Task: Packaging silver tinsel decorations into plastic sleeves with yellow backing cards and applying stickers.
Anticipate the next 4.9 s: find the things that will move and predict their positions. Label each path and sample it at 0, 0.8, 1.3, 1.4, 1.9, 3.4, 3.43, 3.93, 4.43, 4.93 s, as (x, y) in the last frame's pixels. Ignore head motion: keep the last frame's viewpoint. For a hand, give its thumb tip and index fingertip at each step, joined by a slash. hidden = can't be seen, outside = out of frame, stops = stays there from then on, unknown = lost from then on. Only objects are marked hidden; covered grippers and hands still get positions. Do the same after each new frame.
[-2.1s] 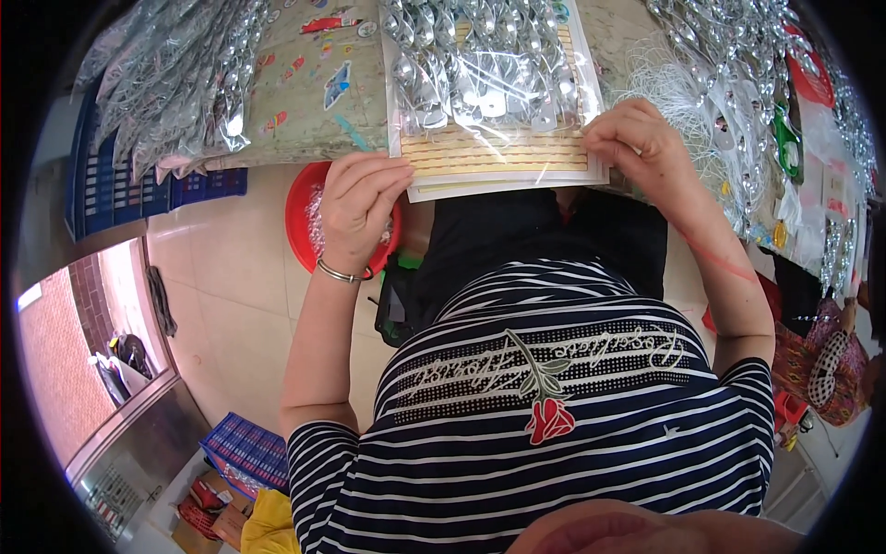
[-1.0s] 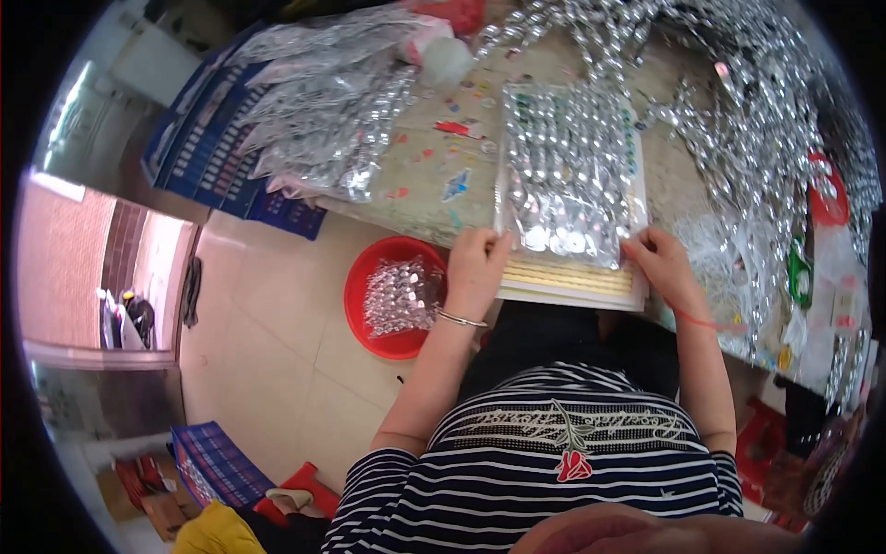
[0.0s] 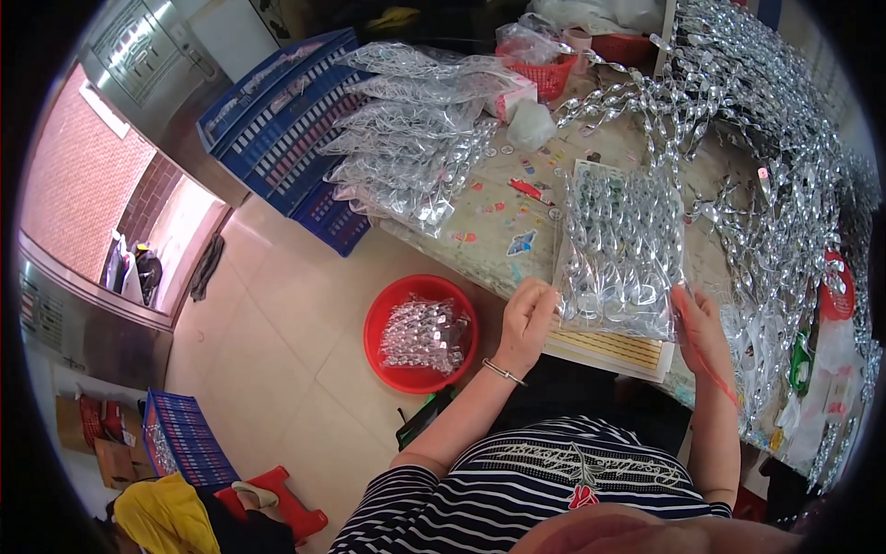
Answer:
clear bag of silver spirals: (622, 252) (549, 52) (391, 29) (392, 39) (394, 64) (394, 64) (394, 64) hidden hidden hidden
left hand: (550, 295)/(551, 309) (528, 383)/(535, 387) (520, 393)/(521, 390) (517, 395)/(519, 391) (517, 396)/(518, 391) (562, 383)/(562, 381) (562, 382)/(562, 380) (558, 378)/(557, 376) stops
right hand: (677, 291)/(669, 290) (609, 90)/(605, 49) outside/(467, 9) (469, 18)/(459, 24) (463, 18)/(472, 60) (471, 131)/(448, 110) (467, 122)/(444, 102) (436, 152)/(412, 136) (430, 163)/(401, 146) (418, 193)/(399, 185)

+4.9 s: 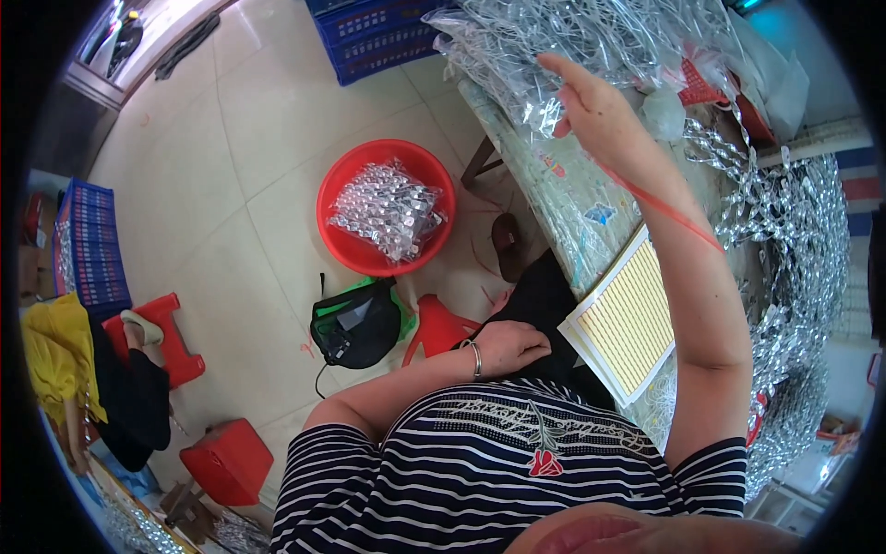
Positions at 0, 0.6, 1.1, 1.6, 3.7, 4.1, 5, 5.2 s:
twisted silver strip: hidden hidden hidden hidden (710, 340) (640, 361) (614, 363) (610, 356)
left hand: (547, 352)/(544, 348) (547, 349)/(545, 346) (547, 356)/(545, 352) (537, 362)/(536, 358) (712, 353)/(727, 322) (639, 368)/(652, 346) (611, 377)/(609, 369) (608, 371)/(606, 364)
right hand: (564, 93)/(540, 65) (547, 208)/(512, 176) (581, 394)/(575, 390) (503, 485)/(506, 482) (659, 398)/(671, 379) (699, 389)/(702, 384) (697, 368)/(699, 366) (697, 368)/(697, 365)

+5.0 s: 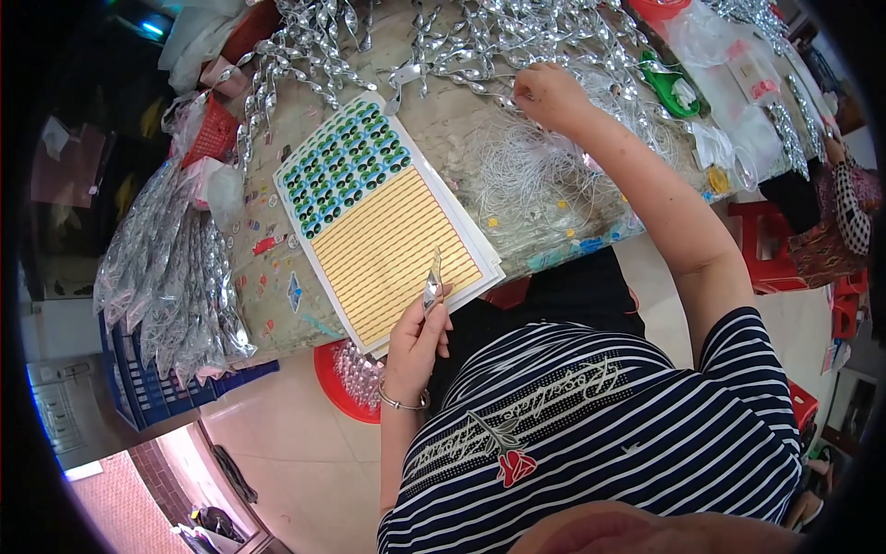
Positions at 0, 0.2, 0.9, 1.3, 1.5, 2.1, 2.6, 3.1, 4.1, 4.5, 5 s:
twisted silver strip: (431, 295) (422, 299) (429, 304) (422, 307) (418, 302) (395, 287) (405, 292) (405, 296) (406, 286) (416, 261) (419, 262)
thin white string: hidden hidden hidden hidden (526, 82) (482, 233) (501, 234) (491, 246) (464, 244) (452, 243) (434, 232)
left hand: (440, 309)/(447, 292) (433, 311)/(441, 294) (439, 314)/(446, 297) (432, 319)/(438, 302) (434, 312)/(437, 292) (430, 280)/(440, 270) (434, 285)/(429, 260) (440, 294)/(444, 288) (414, 290)/(429, 278) (419, 281)/(422, 248) (432, 290)/(413, 245)
right hand: (522, 97)/(521, 93) (519, 101)/(517, 98) (521, 104)/(519, 95) (528, 95)/(531, 88) (515, 89)/(515, 82) (481, 242)/(485, 238) (503, 239)/(506, 238) (495, 250)/(499, 247) (492, 233)/(486, 237) (461, 251)/(457, 250) (454, 235)/(455, 227)

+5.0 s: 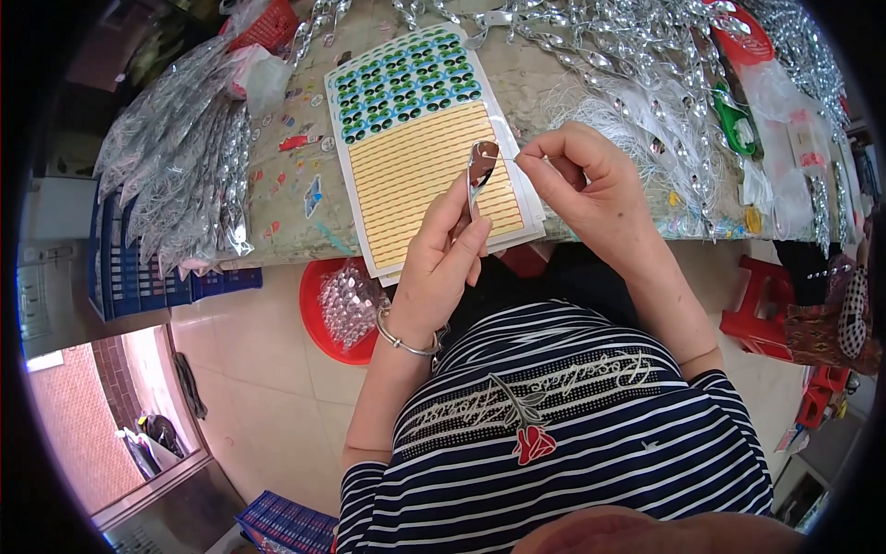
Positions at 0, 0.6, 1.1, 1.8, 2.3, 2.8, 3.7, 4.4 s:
twisted silver strip: (475, 187) (477, 191) (490, 203) (491, 242) (500, 253) (422, 276) hidden hidden
thin white string: (507, 158) (505, 161) (501, 168) (511, 199) (488, 236) (516, 225) (516, 212) (506, 222)
left hand: (482, 219)/(472, 170) (482, 226)/(470, 174) (495, 228)/(490, 170) (490, 260)/(500, 211) (482, 245)/(491, 234) (417, 265)/(424, 257) (481, 239)/(493, 236) (502, 243)/(511, 238)
right hand: (527, 167)/(529, 160) (525, 168)/(527, 160) (515, 177)/(519, 164) (518, 187)/(516, 189) (487, 226)/(485, 223) (611, 194)/(611, 195) (538, 197)/(539, 197) (513, 211)/(504, 205)

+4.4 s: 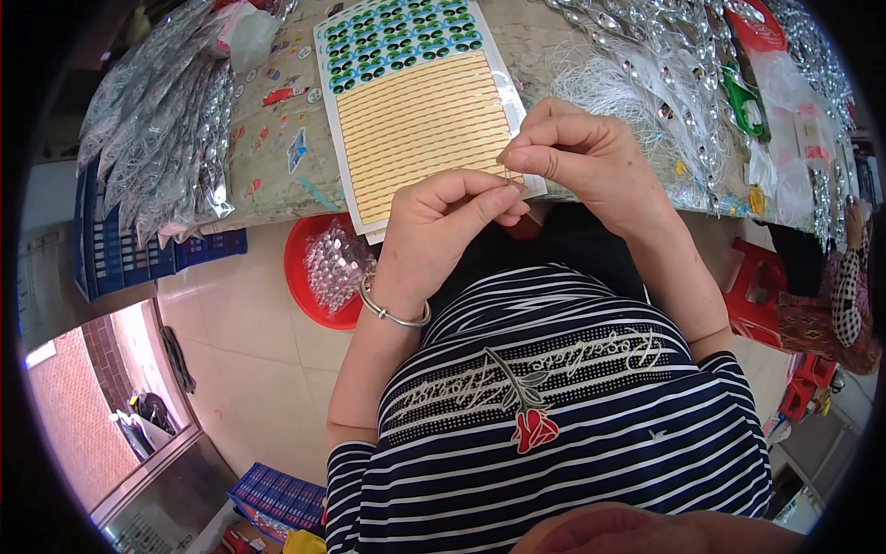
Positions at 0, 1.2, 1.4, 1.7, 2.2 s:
thin white string: (509, 173) (521, 154) (498, 165) (484, 169) (496, 183)
left hand: (504, 196)/(514, 192) (490, 185)/(492, 175) stops
right hand: (518, 161)/(509, 154) (551, 144)/(538, 157) (523, 179)/(519, 173) (504, 204)/(502, 188) (513, 186)/(515, 173)

